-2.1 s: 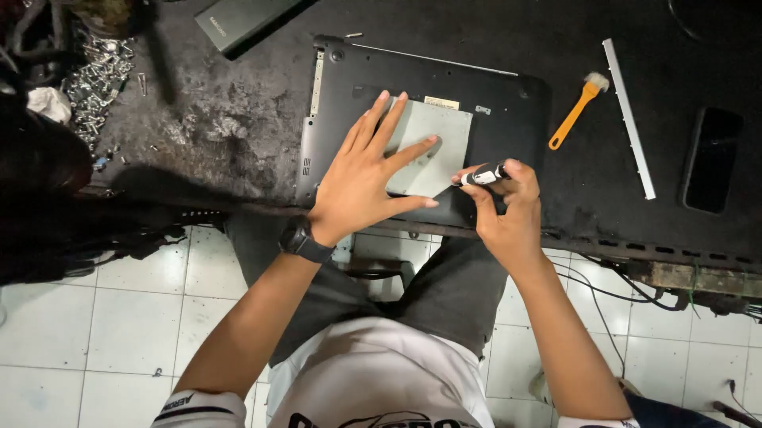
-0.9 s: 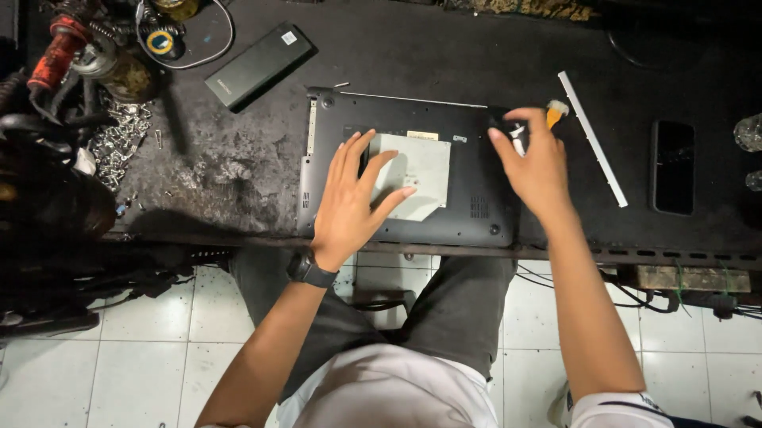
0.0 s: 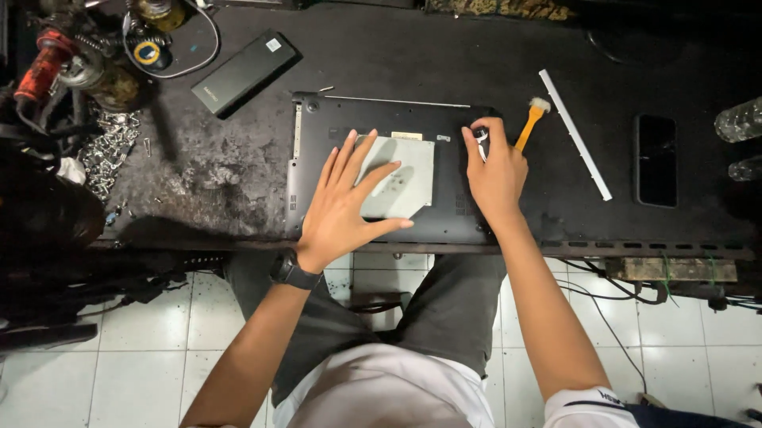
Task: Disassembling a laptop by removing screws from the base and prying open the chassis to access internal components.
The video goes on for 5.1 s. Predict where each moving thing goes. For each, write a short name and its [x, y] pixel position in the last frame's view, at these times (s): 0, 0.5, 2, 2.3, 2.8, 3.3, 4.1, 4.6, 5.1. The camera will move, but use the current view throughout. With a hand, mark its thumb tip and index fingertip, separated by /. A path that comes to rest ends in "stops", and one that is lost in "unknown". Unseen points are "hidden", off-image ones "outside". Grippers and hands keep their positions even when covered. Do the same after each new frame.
black and white screwdriver: [481, 141] [485, 142] [527, 195] [534, 203] [545, 217] [535, 202] [541, 193] [533, 195] [532, 194]
left hand: [411, 224]/[398, 165] [414, 230]/[404, 167] [405, 326]/[406, 323] [407, 320]/[404, 319] [409, 302]/[400, 306] [412, 265]/[396, 276] [379, 184]/[362, 145] [378, 178]/[361, 139] [383, 182]/[367, 144]
right hand: [467, 131]/[474, 132] [476, 133]/[480, 139] [543, 167]/[514, 154] [535, 160]/[518, 158] [548, 175]/[531, 171] [534, 175]/[527, 172] [541, 174]/[531, 173] [537, 176]/[529, 173] [521, 177]/[524, 173]

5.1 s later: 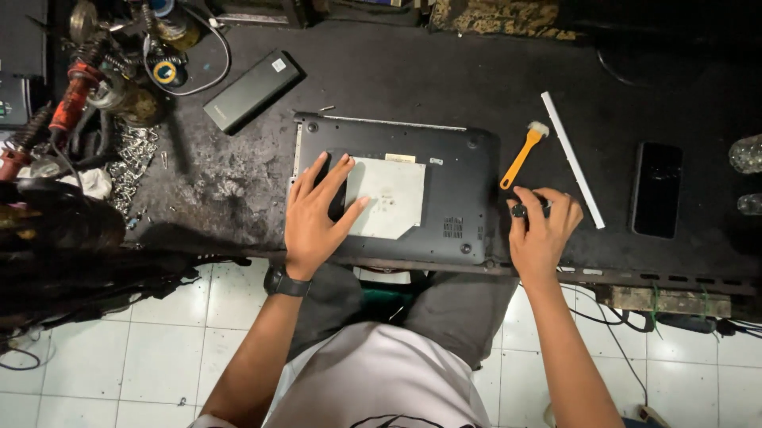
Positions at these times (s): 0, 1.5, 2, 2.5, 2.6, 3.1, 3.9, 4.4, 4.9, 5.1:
black and white screwdriver: [527, 210] [513, 198] stops
silver optical drive: [385, 199] [363, 187] [349, 184] [390, 204] [393, 209] stops
small metal bracket: [436, 160] [444, 162] [436, 168] [499, 189] [501, 193] [409, 205] [392, 207] stops
left hand: [369, 200]/[354, 163] [352, 214]/[362, 172] [347, 192]/[341, 171] [380, 211]/[381, 196] stops
right hand: [512, 196]/[514, 193] [432, 165]/[439, 161] [434, 168]/[438, 176] [514, 184]/[509, 181] [514, 190]/[509, 189] [403, 208]/[405, 197] [390, 205]/[386, 194] stops

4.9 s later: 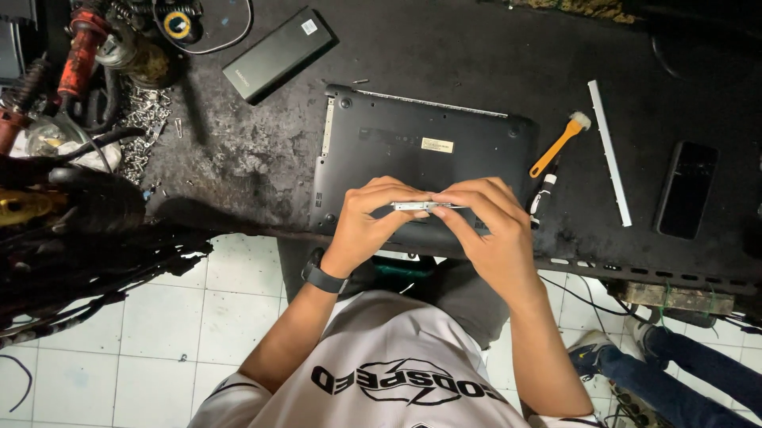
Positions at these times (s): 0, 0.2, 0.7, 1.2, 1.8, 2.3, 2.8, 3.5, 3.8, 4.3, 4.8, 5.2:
black and white screwdriver: [544, 193] [544, 193] [544, 193] [544, 193] [548, 196] [527, 199] [514, 189] [507, 197] [503, 195] [498, 196] [501, 193] [510, 196]
left hand: [425, 210]/[430, 198] [426, 211]/[430, 199] [425, 211]/[429, 201] [423, 210]/[428, 197] [424, 211]/[429, 199] [426, 211]/[429, 197] [426, 211]/[430, 197] [434, 223]/[432, 180] [425, 160]/[440, 144] [434, 166]/[444, 157] [436, 165]/[440, 157] [437, 170]/[435, 161]
right hand: [439, 205]/[436, 200] [437, 205]/[436, 200] [438, 206]/[435, 201] [465, 199]/[468, 179] [547, 197]/[567, 190] [510, 193]/[530, 179] [509, 185]/[503, 170] [526, 214]/[507, 182] [522, 212]/[499, 182] [513, 214]/[490, 193] [525, 212]/[496, 183] [536, 214]/[504, 178]

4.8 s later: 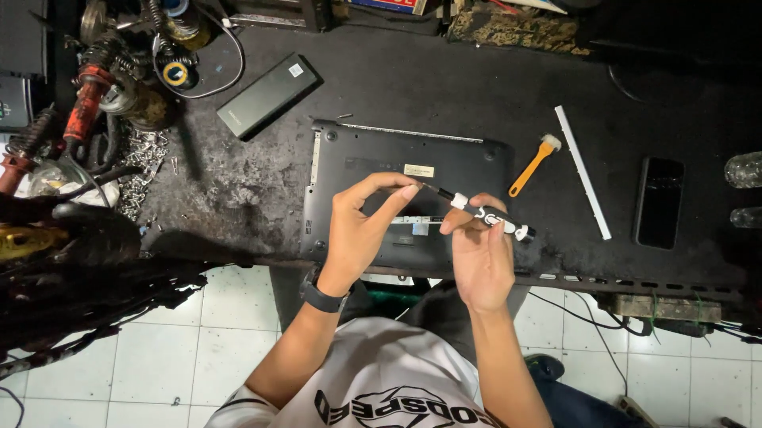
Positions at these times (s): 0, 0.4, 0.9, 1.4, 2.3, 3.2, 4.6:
black and white screwdriver: [479, 212] [486, 214] [488, 206] [480, 189] [529, 202] [469, 219] [445, 227]
left hand: [414, 188]/[417, 181] [414, 192]/[412, 185] [416, 192]/[414, 188] [415, 193]/[416, 189] [410, 201]/[414, 181] [428, 232]/[423, 216] [424, 228]/[421, 218]
right hand: [502, 228]/[473, 202] [509, 229]/[479, 198] [505, 212]/[470, 196] [505, 193]/[465, 186] [538, 205]/[513, 186] [450, 226]/[507, 205] [419, 238]/[463, 212]

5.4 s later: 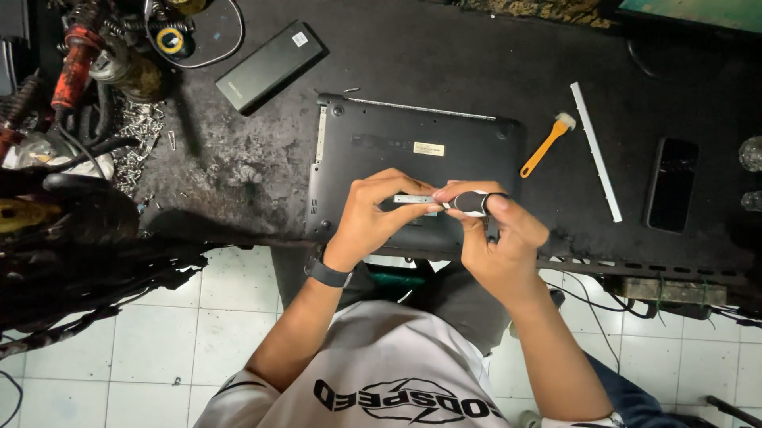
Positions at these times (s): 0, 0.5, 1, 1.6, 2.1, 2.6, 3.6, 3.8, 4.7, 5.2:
black and white screwdriver: [472, 203] [468, 205] [468, 205] [472, 204] [468, 210] [570, 190] [557, 201] [557, 200] [583, 136] [559, 125]
silver optical drive: [423, 200] [420, 203] [419, 202] [420, 204] [422, 205] [418, 165] [408, 53] stops
left hand: [437, 208]/[434, 199] [437, 210]/[434, 200] [435, 210]/[432, 201] [436, 213]/[430, 202] [436, 212]/[432, 201] [419, 166]/[419, 149] [434, 91]/[444, 58] [428, 108]/[450, 58] [385, 180]/[392, 158] [377, 175]/[387, 163]
right hand: [452, 204]/[481, 192] [446, 209]/[471, 187] [449, 210]/[484, 185] [448, 211]/[489, 188] [447, 213]/[474, 203] [549, 189]/[627, 180] [540, 206]/[597, 185] [539, 207]/[595, 185] [555, 130]/[634, 128] [531, 124]/[606, 113]

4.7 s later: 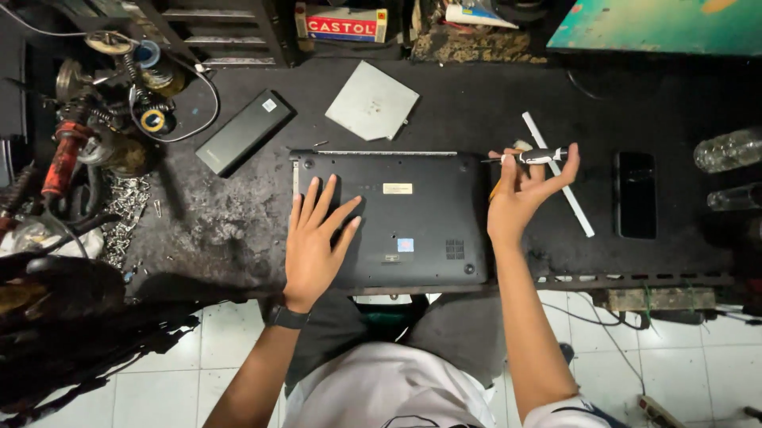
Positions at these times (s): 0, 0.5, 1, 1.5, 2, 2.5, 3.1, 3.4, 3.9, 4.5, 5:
black and white screwdriver: [532, 157] [512, 150] [512, 150] [511, 148] [511, 148] [510, 149] [515, 150] [510, 148] [428, 137] [418, 141] [416, 143]
left hand: [355, 219]/[359, 198] [348, 215]/[356, 202] [346, 215]/[355, 204] [347, 216]/[355, 205] [346, 215]/[355, 204] [346, 214]/[353, 205] [346, 215]/[354, 205] [346, 214]/[355, 205] [350, 211]/[344, 181] stops
right hand: [508, 155]/[575, 145] [487, 151]/[549, 134] [490, 153]/[552, 135] [486, 151]/[552, 131] [488, 154]/[551, 136] [491, 153]/[550, 135] [492, 152]/[556, 137] [490, 151]/[549, 133] [413, 146]/[454, 112] [396, 152]/[440, 115] [400, 152]/[438, 118]

